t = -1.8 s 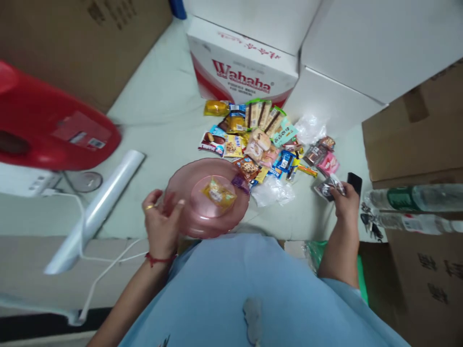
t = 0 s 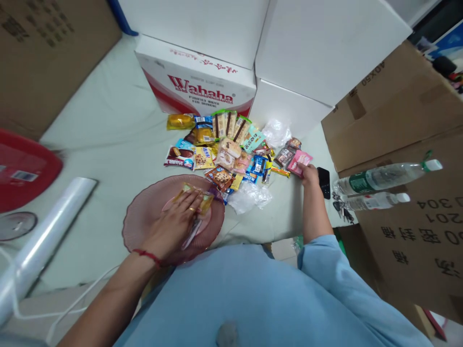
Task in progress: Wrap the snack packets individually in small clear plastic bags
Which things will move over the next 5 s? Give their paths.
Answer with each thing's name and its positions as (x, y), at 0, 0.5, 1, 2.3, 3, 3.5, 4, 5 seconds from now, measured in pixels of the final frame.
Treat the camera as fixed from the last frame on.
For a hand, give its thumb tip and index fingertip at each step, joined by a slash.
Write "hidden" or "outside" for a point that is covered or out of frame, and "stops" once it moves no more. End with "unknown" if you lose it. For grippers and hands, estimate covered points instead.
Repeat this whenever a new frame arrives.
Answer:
pink snack packet: (300, 162) (217, 188) (169, 217) (172, 199) (162, 205) stops
dark brown snack packet: (284, 156) (284, 156) (284, 156) (214, 187) (200, 221) (201, 220) (191, 222) (221, 214)
small brown nut-cookie packet: (294, 144) (294, 144) (294, 144) (294, 144) (294, 144) (288, 152) (281, 162) (162, 242)
left hand: (195, 214)/(203, 198) (161, 201)/(165, 179) (153, 221)/(168, 210) (165, 211)/(169, 196) (187, 226)/(196, 228) (190, 226)/(198, 225) (133, 225)/(144, 215) (134, 228)/(139, 224)
right hand: (297, 162)/(301, 164) (224, 197)/(221, 175) (153, 206)/(159, 203) (229, 183)/(222, 174) (264, 152)/(261, 154) unknown

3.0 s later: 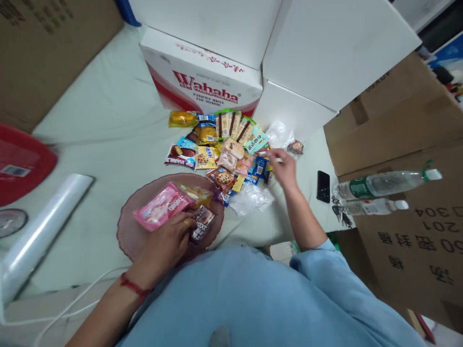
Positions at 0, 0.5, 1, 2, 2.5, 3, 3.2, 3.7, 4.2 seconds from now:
pink translucent plastic bowl: (171, 218) (171, 218) (171, 218) (174, 220) (216, 201) (317, 158) (309, 155) (300, 157) (300, 157)
yellow clear-edged pastry packet: (197, 195) (197, 195) (197, 195) (197, 195) (239, 180) hidden hidden hidden hidden
pink snack packet: (162, 206) (162, 206) (165, 207) (164, 206) (212, 181) (322, 154) (311, 150) (298, 148) (298, 148)
dark brown snack packet: (202, 223) (202, 222) (193, 225) (224, 217) (238, 213) (316, 165) (306, 163) (300, 167) (300, 167)
small brown nut-cookie packet: (296, 147) (290, 155) (284, 165) (161, 245) (206, 217) (309, 153) (298, 151) (290, 155) (290, 155)
clear plastic bag: (257, 199) (257, 199) (257, 199) (257, 199) (257, 199) (257, 199) (257, 199) (257, 199) (293, 192)
clear plastic bag: (241, 202) (241, 202) (241, 202) (241, 202) (241, 202) (241, 202) (241, 202) (241, 202) (255, 188)
left hand: (188, 228)/(197, 230) (191, 228)/(199, 227) (134, 228)/(145, 217) (133, 229)/(137, 224) unknown

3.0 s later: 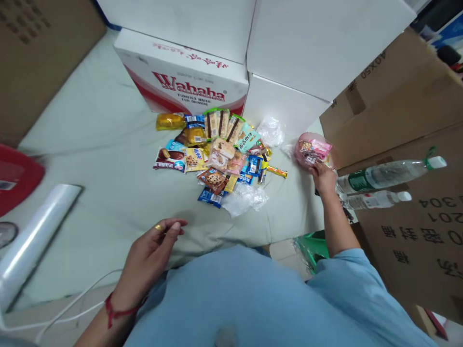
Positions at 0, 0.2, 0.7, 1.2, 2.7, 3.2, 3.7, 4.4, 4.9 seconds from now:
pink translucent plastic bowl: (313, 152) (305, 150) (295, 152) stops
pink snack packet: (318, 147) (307, 144) (293, 143) stops
dark brown snack packet: (313, 160) (303, 158) (295, 163) stops
small brown nut-cookie packet: (305, 147) (294, 146) (284, 151) stops
clear plastic bag: (250, 198) (250, 198) (250, 198) (288, 190) (210, 234) (203, 230) (196, 232) (203, 229) (200, 231)
clear plastic bag: (234, 202) (234, 202) (234, 202) (249, 187) (246, 196) stops
left hand: (183, 223)/(187, 223) (180, 227)/(183, 227) (191, 223)/(194, 221) (246, 204)/(252, 199) (193, 231)/(195, 233) (171, 226)/(172, 229) (152, 223)/(152, 228) (163, 214)/(160, 221) (149, 217)/(150, 219)
right hand: (310, 169)/(310, 168) (300, 169)/(299, 168) (287, 185)/(286, 182) (286, 195)/(288, 194) (227, 214)/(225, 210) (225, 218)/(227, 210) (231, 216)/(232, 212) (200, 247)/(198, 244) (203, 243)/(201, 246)

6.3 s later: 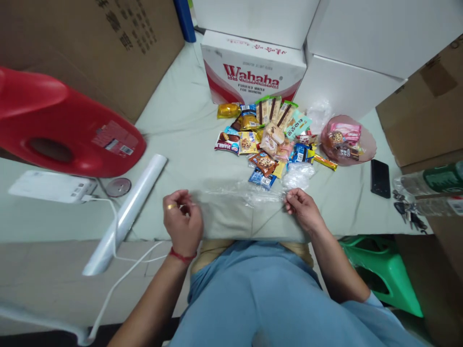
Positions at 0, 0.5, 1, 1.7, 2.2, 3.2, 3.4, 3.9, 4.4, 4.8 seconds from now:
maroon and white chocolate cake packet: (228, 143) (228, 143) (228, 143) (228, 143) (227, 145) (246, 200) (242, 204) (249, 202) (247, 202) (243, 206)
clear plastic bag: (242, 202) (253, 195) (247, 211) (246, 217) (246, 217) (246, 217) (246, 217) (250, 219) (247, 218) (238, 216)
clear plastic bag: (298, 175) (298, 175) (298, 175) (313, 150) (307, 138) stops
left hand: (199, 203)/(193, 190) (236, 207)/(245, 200) (221, 225)/(224, 229) (224, 217)/(219, 228) (216, 225)/(223, 213) (218, 229)/(219, 206) (207, 225)/(210, 204) (223, 223)/(225, 227) (211, 224)/(210, 200) (196, 229)/(201, 210)
right hand: (286, 194)/(288, 197) (285, 190)/(287, 194) (283, 188)/(287, 191) (244, 155)/(240, 150) (237, 151)/(230, 142) (247, 200)/(244, 190) (248, 213)/(238, 199) (268, 213)/(263, 205) (251, 211)/(245, 191) (272, 248)/(259, 222)

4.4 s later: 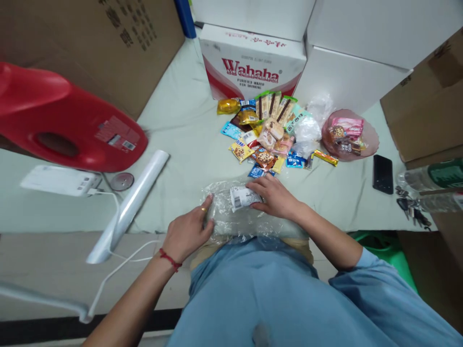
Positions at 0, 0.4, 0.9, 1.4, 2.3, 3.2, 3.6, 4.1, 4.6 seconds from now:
maroon and white chocolate cake packet: (245, 197) (241, 201) (241, 201) (241, 201) (241, 201) (241, 196) (240, 196) (241, 193) (234, 190)
clear plastic bag: (245, 212) (236, 210) (242, 208) (240, 206) (236, 198) (232, 198) (236, 198) (253, 196) (235, 191)
left hand: (210, 218)/(210, 196) (196, 223)/(200, 204) (206, 221)/(216, 218) (218, 241)/(231, 235) (210, 219)/(217, 207) (203, 203)/(210, 198) (221, 198)/(217, 199) (247, 211)/(255, 198) (243, 212)/(251, 202)
right hand: (250, 206)/(244, 187) (269, 241)/(257, 216) (284, 216)/(278, 216) (279, 190)/(277, 198) (244, 178)/(235, 178) (244, 211)/(228, 203) (241, 212)/(228, 206) (271, 195)/(271, 189) (236, 186)/(234, 189)

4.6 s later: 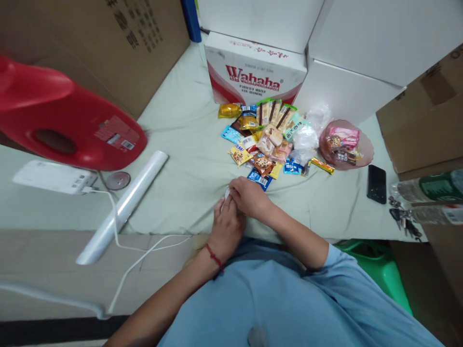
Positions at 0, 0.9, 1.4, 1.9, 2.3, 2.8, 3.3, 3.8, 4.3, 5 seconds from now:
maroon and white chocolate cake packet: (231, 195) (240, 188) (258, 192) (369, 147) (352, 146) (362, 147) stops
clear plastic bag: (233, 196) (240, 188) (258, 192) (369, 147) (352, 146) (362, 147) stops
clear plastic bag: (305, 142) (305, 142) (305, 142) (305, 142) (305, 142) (305, 143) (274, 189) (274, 188) (276, 194) (271, 189)
left hand: (239, 216)/(247, 207) (204, 204)/(208, 198) (257, 199)/(254, 193) (242, 206)/(240, 201) (228, 209)/(229, 203) (233, 205)/(235, 204) (268, 185)/(261, 184) (272, 188)/(265, 179) (271, 186)/(266, 188) (273, 194)/(264, 197)
right hand: (233, 190)/(232, 194) (228, 207)/(224, 199) (261, 196)/(258, 182) (383, 143)/(388, 133) (363, 139)/(357, 137) (308, 159)/(306, 161) (292, 188)/(291, 188) (288, 184)/(286, 186) (284, 187)/(283, 174) (283, 182)/(285, 173)

